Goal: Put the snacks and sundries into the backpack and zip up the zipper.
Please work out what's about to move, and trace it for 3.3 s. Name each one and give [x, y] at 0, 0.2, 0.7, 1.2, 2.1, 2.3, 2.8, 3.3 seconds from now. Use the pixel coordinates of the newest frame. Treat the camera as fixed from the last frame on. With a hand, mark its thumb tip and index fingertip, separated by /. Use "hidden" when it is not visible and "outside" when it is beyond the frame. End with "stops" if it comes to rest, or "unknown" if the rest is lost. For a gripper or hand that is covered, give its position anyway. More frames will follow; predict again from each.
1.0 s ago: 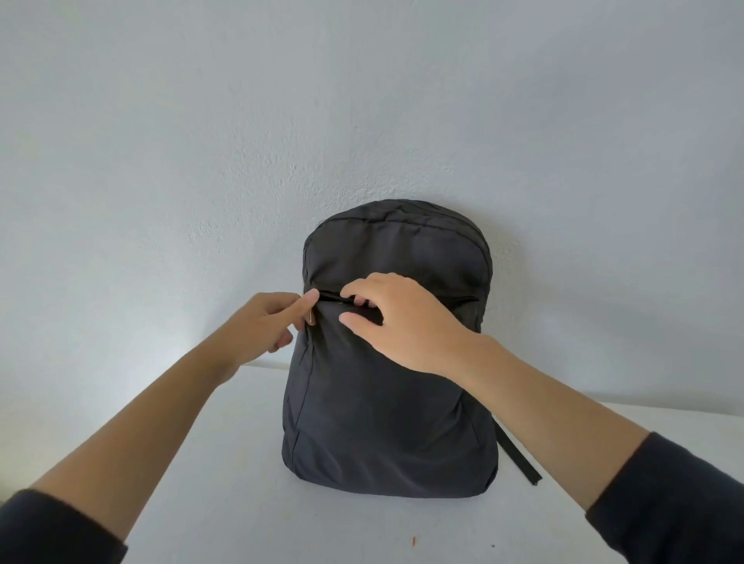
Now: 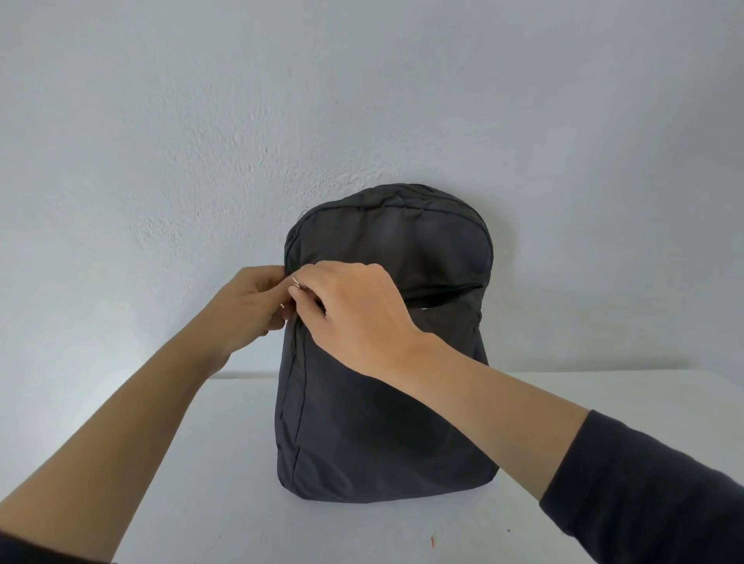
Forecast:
black backpack: [386, 343] [385, 344] [393, 343] [403, 346] [404, 345] [406, 343] [409, 347] [414, 330]
left hand: [302, 274]/[295, 311] [300, 268]/[284, 304] [299, 266]/[279, 300] [367, 293]/[359, 298] [426, 295]/[418, 300] [364, 276]/[355, 273] [328, 313]/[313, 294] [346, 286]/[330, 280]
right hand: [297, 282]/[306, 296] [324, 281]/[333, 292] [400, 278]/[409, 289] [418, 276]/[428, 288] [497, 283]/[501, 300] [485, 308]/[491, 303] [500, 289]/[469, 282] [461, 296]/[473, 288]

